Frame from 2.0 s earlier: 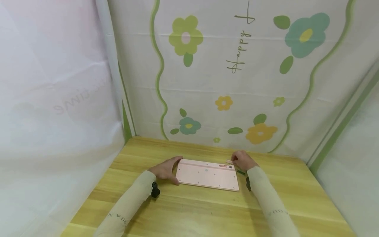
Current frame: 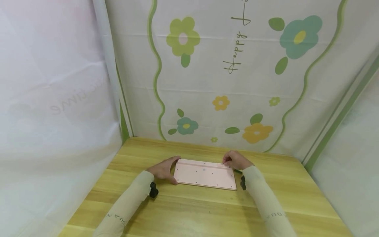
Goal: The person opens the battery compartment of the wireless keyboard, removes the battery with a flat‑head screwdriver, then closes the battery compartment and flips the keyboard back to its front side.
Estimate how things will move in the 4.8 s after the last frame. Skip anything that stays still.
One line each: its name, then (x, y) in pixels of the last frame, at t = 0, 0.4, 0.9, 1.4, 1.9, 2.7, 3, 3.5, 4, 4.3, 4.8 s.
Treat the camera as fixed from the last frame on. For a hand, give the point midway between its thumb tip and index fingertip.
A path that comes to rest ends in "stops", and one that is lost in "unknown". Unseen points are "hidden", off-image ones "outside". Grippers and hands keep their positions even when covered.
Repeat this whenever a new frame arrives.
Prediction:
pink wireless keyboard: (205, 174) (205, 174) (205, 174) (205, 174) (205, 174) (204, 174) (204, 172) (201, 166) (200, 160) stops
right hand: (225, 165) (224, 166) (224, 168) (226, 168) (232, 174) (230, 179) (230, 178) (223, 167) (204, 141) (196, 134) (196, 133)

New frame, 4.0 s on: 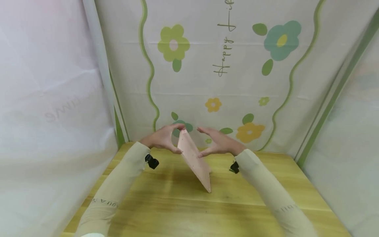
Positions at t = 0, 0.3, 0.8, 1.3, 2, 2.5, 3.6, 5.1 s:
pink wireless keyboard: (195, 160) (194, 159) (194, 158) (195, 158) (198, 154) (203, 151) (203, 150) (195, 171)
left hand: (184, 139) (190, 136) (192, 133) (191, 131) (186, 150) (194, 174) (192, 172) (171, 170)
right hand: (197, 142) (189, 135) (189, 134) (188, 133) (198, 130) (205, 123) (214, 124) (222, 173)

